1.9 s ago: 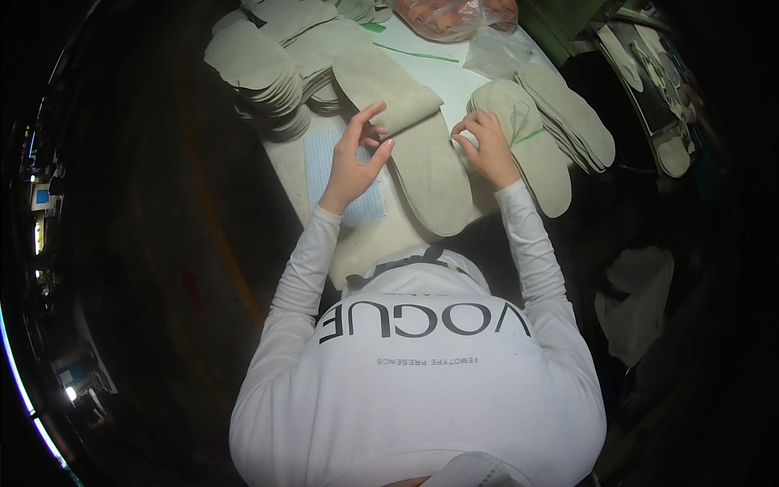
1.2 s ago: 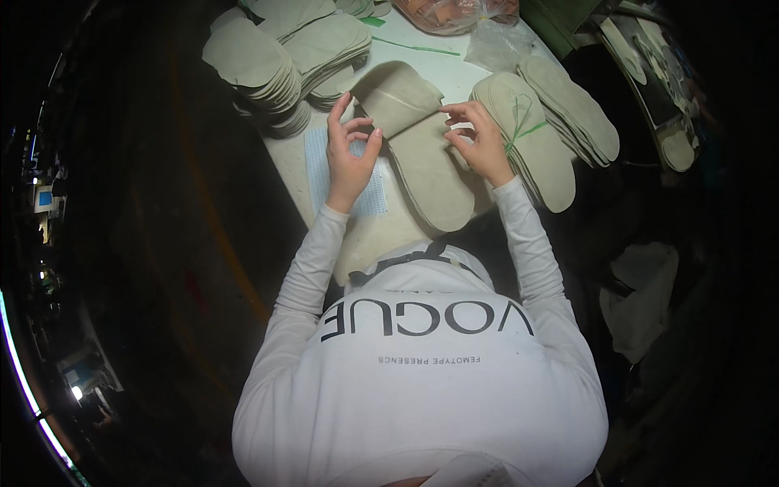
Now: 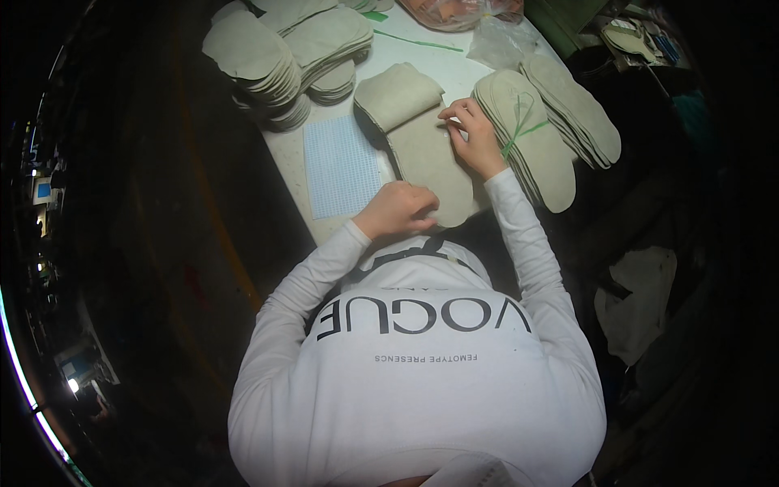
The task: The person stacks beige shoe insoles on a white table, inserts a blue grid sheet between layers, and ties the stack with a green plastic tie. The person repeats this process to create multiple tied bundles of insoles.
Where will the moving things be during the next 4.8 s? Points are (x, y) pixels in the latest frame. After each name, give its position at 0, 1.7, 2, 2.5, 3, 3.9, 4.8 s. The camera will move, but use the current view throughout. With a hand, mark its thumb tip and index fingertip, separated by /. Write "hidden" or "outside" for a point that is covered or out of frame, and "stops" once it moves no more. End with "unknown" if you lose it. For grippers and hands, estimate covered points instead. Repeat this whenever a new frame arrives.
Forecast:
blue grid sticker sheet: (342, 167) (360, 200) (360, 194) (354, 196) (346, 192) (318, 160) (276, 132)
stack of beige insoles: (415, 134) (364, 95) (364, 95) (364, 95) (364, 95) (364, 95) (357, 95)
left hand: (433, 222)/(431, 209) (354, 160)/(354, 153) (358, 148)/(360, 147) (355, 146)/(357, 146) (350, 142)/(352, 142) (287, 131)/(291, 129) (353, 116)/(357, 112)
right hand: (452, 126)/(443, 117) (382, 147)/(387, 142) (383, 133)/(385, 124) (373, 136)/(367, 121) (361, 137)/(340, 105) (372, 113)/(364, 90) (419, 86)/(422, 82)

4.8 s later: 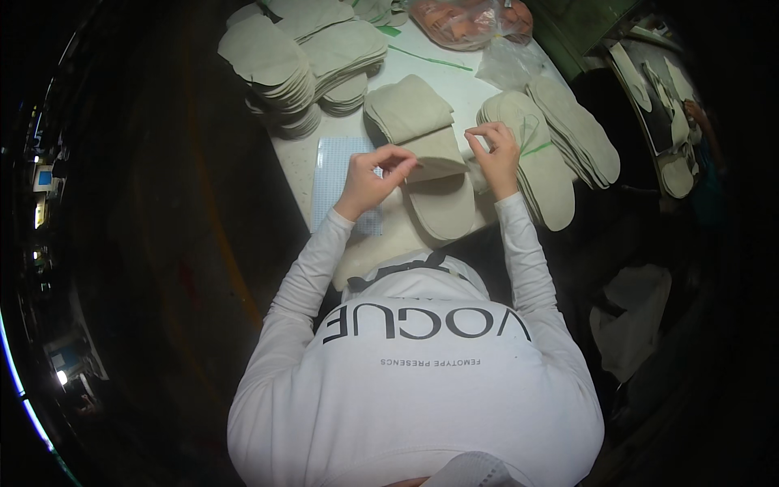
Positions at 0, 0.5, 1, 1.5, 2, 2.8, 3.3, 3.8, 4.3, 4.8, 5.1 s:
stack of beige insoles: (422, 146) (424, 142) (425, 142) (426, 141) (423, 131) (423, 136) (422, 135) (433, 153) (454, 208) (481, 249) (486, 266)
left hand: (413, 165)/(417, 160) (433, 227)/(434, 211) (435, 215)/(434, 200) (437, 204)/(440, 195) (436, 231)/(435, 223) (435, 190)/(435, 193) (431, 189)/(431, 166) (374, 128)/(371, 110) (460, 292)/(462, 288) (482, 324)/(488, 316) (470, 283)/(471, 272)
right hand: (468, 138)/(471, 133) (458, 142)/(456, 137) (473, 137)/(471, 128) (473, 137)/(472, 128) (418, 152)/(408, 135) (471, 136)/(473, 121) (450, 138)/(445, 124) (465, 144)/(464, 124) (470, 207)/(471, 191) (506, 246)/(506, 238) (524, 242)/(525, 232)

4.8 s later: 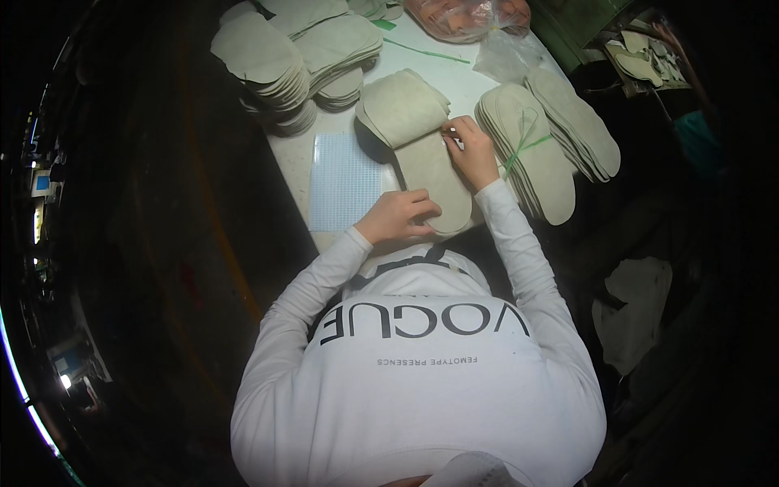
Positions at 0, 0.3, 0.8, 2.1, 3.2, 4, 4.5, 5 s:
blue grid sticker sheet: (346, 181) (346, 181) (346, 181) (346, 174) (409, 191) (393, 198) stops
stack of beige insoles: (416, 140) (407, 135) (403, 132) (414, 131) (402, 119) stops
left hand: (430, 224)/(435, 214) (392, 153)/(392, 141) (425, 234)/(427, 221) (321, 174)/(308, 167) (389, 166)/(387, 161) stops
right hand: (446, 138)/(443, 126) (460, 124)/(455, 110) (416, 145)/(405, 134) (394, 88)/(411, 71) (428, 152)/(431, 150) (412, 155)/(410, 148) (404, 161)/(392, 135) (398, 163)/(381, 135)

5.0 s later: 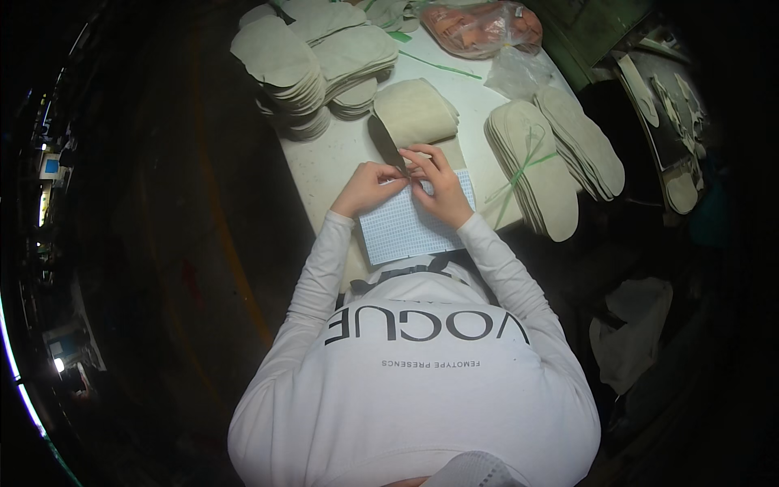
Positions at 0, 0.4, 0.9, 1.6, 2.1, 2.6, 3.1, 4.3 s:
blue grid sticker sheet: (411, 219) (402, 219) (359, 171) stops
left hand: (403, 183)/(405, 181) (384, 184)/(384, 184) (325, 178)/(319, 165) (410, 165)/(407, 147) (422, 180)/(423, 171) (437, 239)/(437, 229) (396, 129)/(393, 118) (416, 165)/(418, 157)
right hand: (416, 181)/(402, 153) (425, 164)/(430, 132) (424, 171)/(428, 170) (465, 157)/(467, 153) (478, 145)/(479, 140) (431, 156)/(430, 148) (479, 152)/(479, 149) (480, 144)/(478, 131)

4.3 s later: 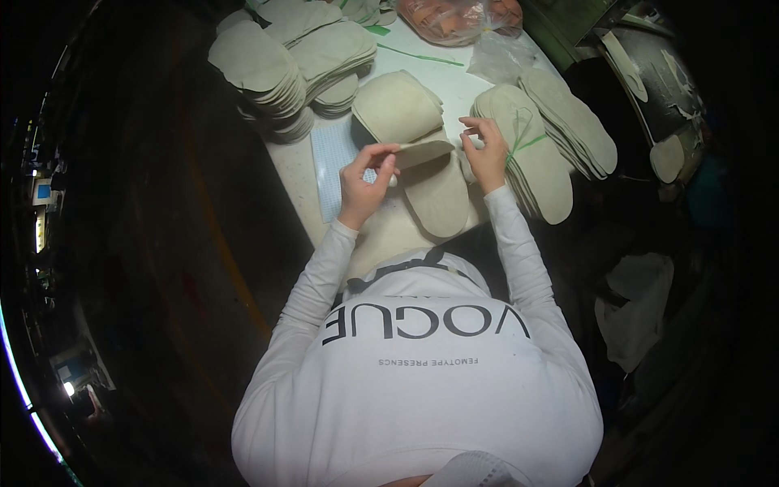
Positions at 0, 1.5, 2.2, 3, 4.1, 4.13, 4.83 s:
blue grid sticker sheet: (337, 167) (337, 167) (337, 167) (337, 167) (317, 177) (309, 178) (404, 205)
stack of beige insoles: (415, 144) (413, 142) (407, 137) (407, 143) (405, 146) (404, 146) (400, 137)
left hand: (400, 163)/(401, 154) (377, 145)/(377, 136) (433, 233)/(433, 226) (433, 229)/(432, 220) (299, 193)/(292, 186) (288, 193)/(282, 185) (378, 177)/(379, 171)
right hand: (465, 134)/(463, 121) (454, 141)/(451, 129) (406, 167)/(386, 157) (440, 143)/(435, 103) (394, 83)/(403, 63) (397, 84)/(405, 64) (408, 166)/(405, 159)

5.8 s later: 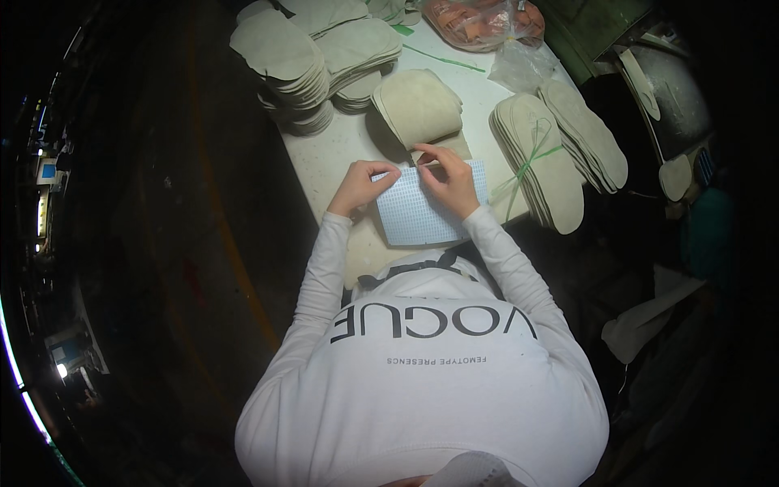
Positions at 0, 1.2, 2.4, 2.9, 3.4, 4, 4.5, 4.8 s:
blue grid sticker sheet: (426, 205) (346, 202) (385, 174) stops
left hand: (397, 175)/(397, 176) (301, 190)/(305, 191) (428, 159)/(427, 152) (431, 172)/(430, 165) (448, 227)/(447, 221) (446, 222)/(446, 213) (445, 214)/(446, 206) (445, 218)/(443, 214)
right hand: (424, 170)/(417, 147) (445, 156)/(445, 147) (476, 151)/(477, 148) (472, 143)/(474, 138) (441, 148)/(441, 142) (463, 145)/(462, 138) (433, 165)/(429, 155) (449, 151)/(450, 142)

